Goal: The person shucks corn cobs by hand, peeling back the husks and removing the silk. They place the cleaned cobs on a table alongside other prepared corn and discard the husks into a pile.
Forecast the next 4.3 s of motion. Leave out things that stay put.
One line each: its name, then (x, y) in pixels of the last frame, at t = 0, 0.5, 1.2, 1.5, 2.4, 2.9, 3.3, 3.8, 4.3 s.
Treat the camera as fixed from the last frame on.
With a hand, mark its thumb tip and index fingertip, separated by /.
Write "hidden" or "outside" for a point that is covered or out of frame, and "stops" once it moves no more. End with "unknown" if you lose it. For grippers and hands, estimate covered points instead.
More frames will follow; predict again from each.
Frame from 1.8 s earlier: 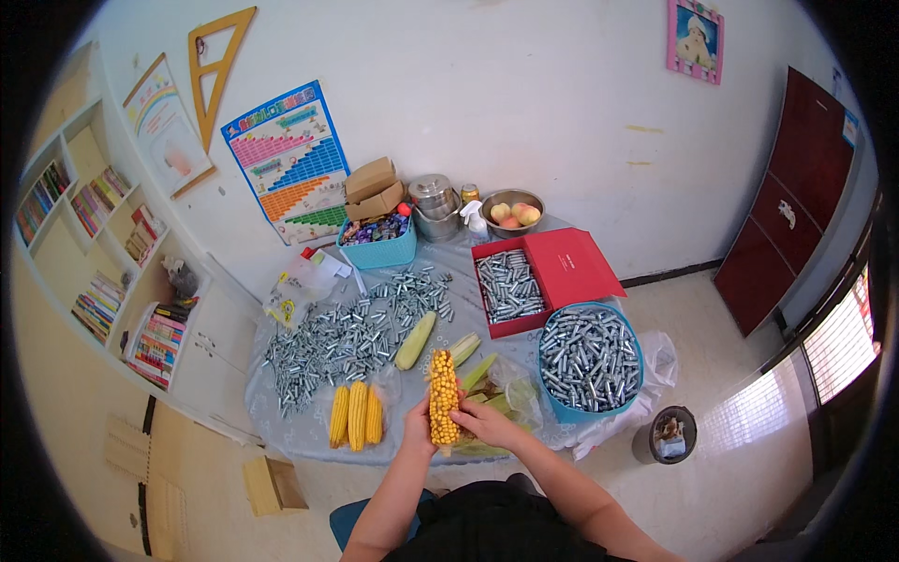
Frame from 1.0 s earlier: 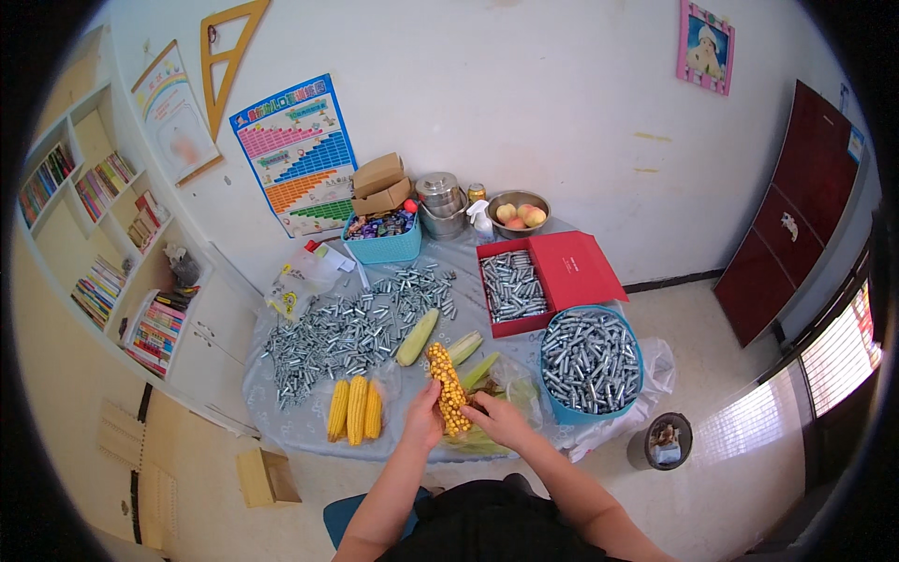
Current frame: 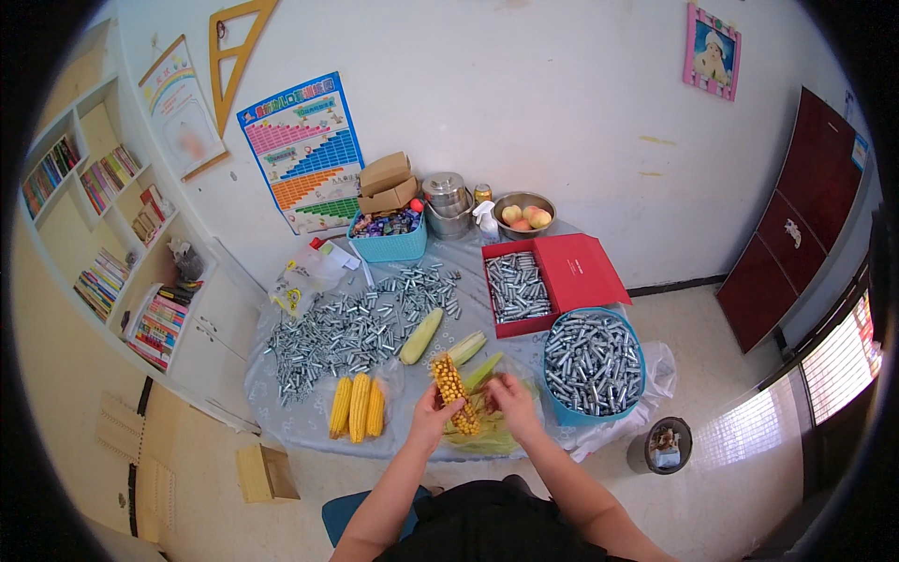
clump of brown corn silk: (492, 389) (482, 379) (492, 372) (485, 380) (479, 400) (490, 388) (485, 394) (478, 402) (476, 394)
left hand: (462, 400)/(452, 379) (471, 409)/(455, 380) (445, 395)/(453, 379) (458, 402)/(461, 384) (454, 395)/(456, 380) (428, 387)/(445, 379) (440, 386)/(450, 377) (438, 382)/(455, 375) (437, 378)/(454, 372)
right hand: (488, 385)/(485, 387) (471, 383)/(478, 378) (489, 374)/(485, 374) (471, 383)/(476, 383) (470, 402)/(478, 398) (481, 396)/(481, 387) (464, 415)/(471, 405) (472, 401)/(474, 394) (464, 401)/(468, 394)

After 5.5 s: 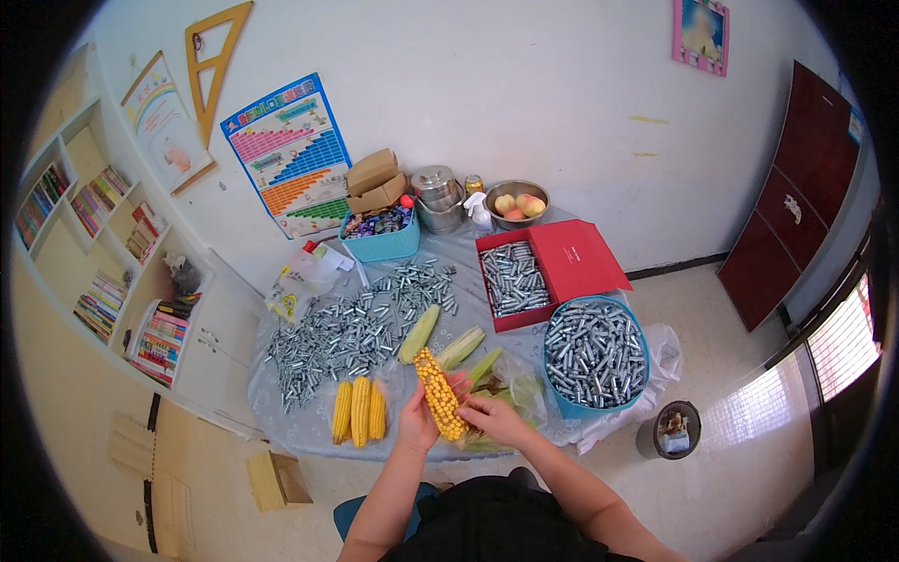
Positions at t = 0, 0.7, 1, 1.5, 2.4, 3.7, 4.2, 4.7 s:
shucked yellow corn cob: (440, 395) (442, 390) (430, 388) (434, 384) (444, 390) (463, 398) stops
left hand: (420, 380)/(447, 373) (437, 387)/(433, 371) (424, 380)/(423, 373) (430, 379)/(432, 377) (435, 394)/(440, 376) (473, 413)/(460, 388) stops
right hand: (459, 412)/(456, 412) (490, 394)/(487, 392) (478, 412)/(489, 399) (471, 408)/(481, 396) (479, 392)/(479, 383) (476, 398)/(485, 393) (509, 374)/(507, 375) (472, 404)/(482, 391)

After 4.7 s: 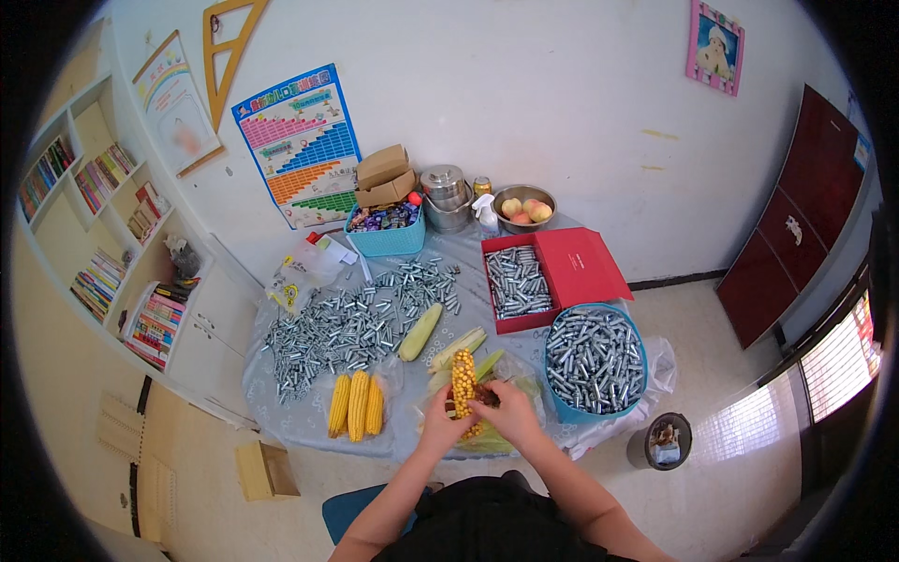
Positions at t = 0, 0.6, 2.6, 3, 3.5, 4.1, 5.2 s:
clump of brown corn silk: (486, 395) (520, 370) (499, 371) (508, 377) (514, 380) (490, 380) (500, 383)
left hand: (478, 413)/(458, 383) (476, 417)/(454, 385) (451, 421)/(473, 401) (458, 426)/(471, 400) (437, 414)/(461, 394) (450, 410)/(468, 401) (465, 413)/(469, 398)
right hand: (475, 403)/(485, 391) (507, 371)/(513, 366) (490, 372)/(490, 369) (494, 376)/(496, 376) (524, 368)/(515, 367) (482, 376)/(482, 376) (489, 388)/(490, 388)

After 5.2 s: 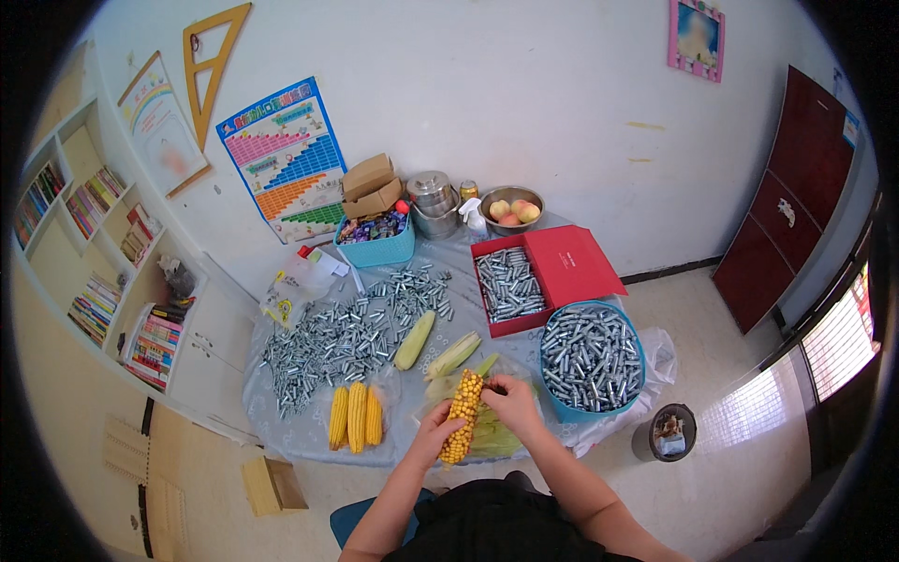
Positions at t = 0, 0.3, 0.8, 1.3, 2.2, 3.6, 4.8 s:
shucked yellow corn cob: (462, 416) (454, 414) (452, 413) (452, 408) (460, 405) (455, 403) (439, 398)
clump of brown corn silk: (494, 388) (514, 382) (485, 394) (479, 406) (484, 403) hidden (471, 426)
left hand: (462, 419)/(465, 404) (443, 410)/(462, 402) (434, 406)/(464, 401) (437, 403)/(454, 392) (455, 405)/(451, 386) (454, 402)/(448, 387) (438, 396)/(429, 390)
right hand: (484, 393)/(485, 393) (527, 366)/(522, 374) (473, 402)/(473, 396) (469, 411)/(473, 403) (472, 409)/(479, 397) (474, 420)/(470, 410) (465, 435)/(472, 426)

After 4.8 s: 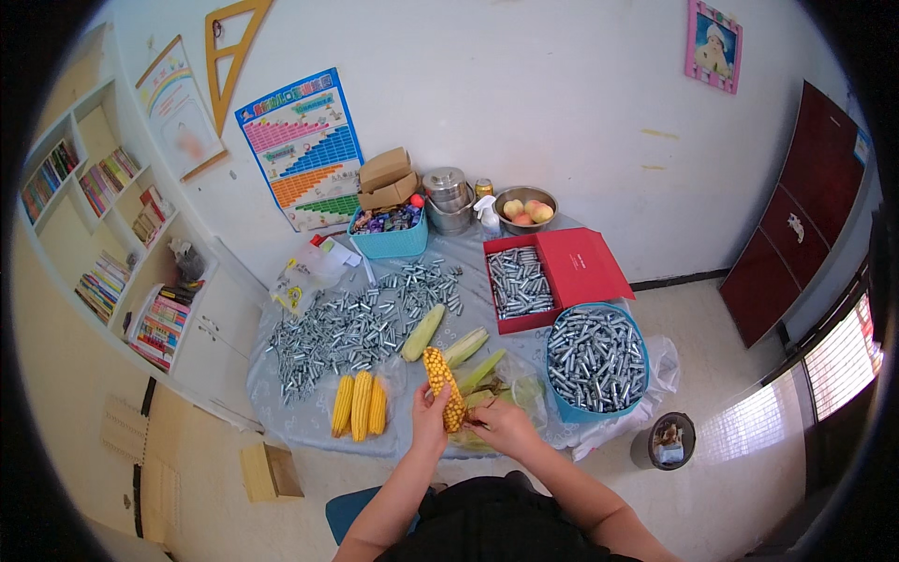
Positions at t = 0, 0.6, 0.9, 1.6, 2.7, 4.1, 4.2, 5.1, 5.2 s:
shucked yellow corn cob: (445, 389) (446, 394) (451, 395) (446, 400) (448, 401) (343, 398) stops
clump of brown corn silk: (475, 419) (501, 389) (477, 415) (490, 389) (472, 402) (485, 391) stops
left hand: (444, 387)/(436, 381) (433, 388)/(447, 382) (444, 391)/(449, 382) (430, 392)/(458, 386) (440, 393)/(455, 386) (374, 381)/(364, 369) (407, 389)/(399, 377) (484, 408)/(480, 391) (488, 405)/(484, 390)
right hand: (469, 427)/(476, 418) (494, 396)/(494, 392) (465, 421)/(471, 409) (476, 394)/(481, 387) (462, 407)/(467, 396) (490, 389)/(483, 385) (490, 387)/(481, 385) (504, 391)/(500, 386) (501, 392)/(497, 388)

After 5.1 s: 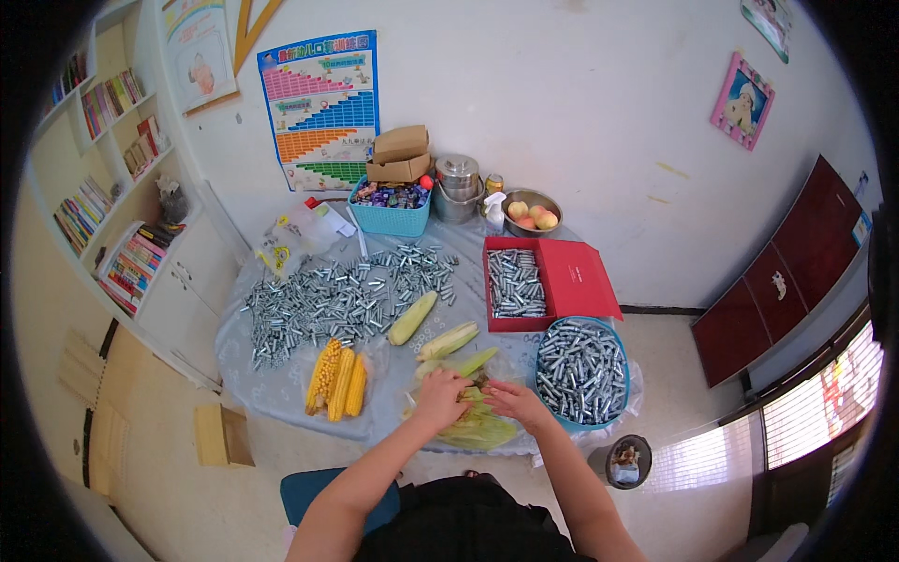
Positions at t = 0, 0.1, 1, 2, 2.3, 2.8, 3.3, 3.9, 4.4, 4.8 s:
clump of brown corn silk: (476, 388) (476, 387) (475, 390) (460, 399) stops
left hand: (472, 403)/(470, 386) (478, 402)/(476, 386) (470, 406)/(469, 401) (443, 404)/(460, 376) (437, 393)/(457, 367) (453, 403)/(480, 385) (452, 397)/(469, 370) (456, 387)/(470, 375) (456, 404)/(473, 387) (453, 395)/(467, 377)
right hand: (495, 390)/(489, 383) (492, 390)/(485, 385) (513, 377)/(493, 372) (476, 393)/(478, 385) (483, 387)/(486, 379) (486, 408)/(475, 389) (493, 413)/(487, 393) (465, 395)/(467, 386) (474, 389)/(476, 378) (480, 388)/(479, 383)

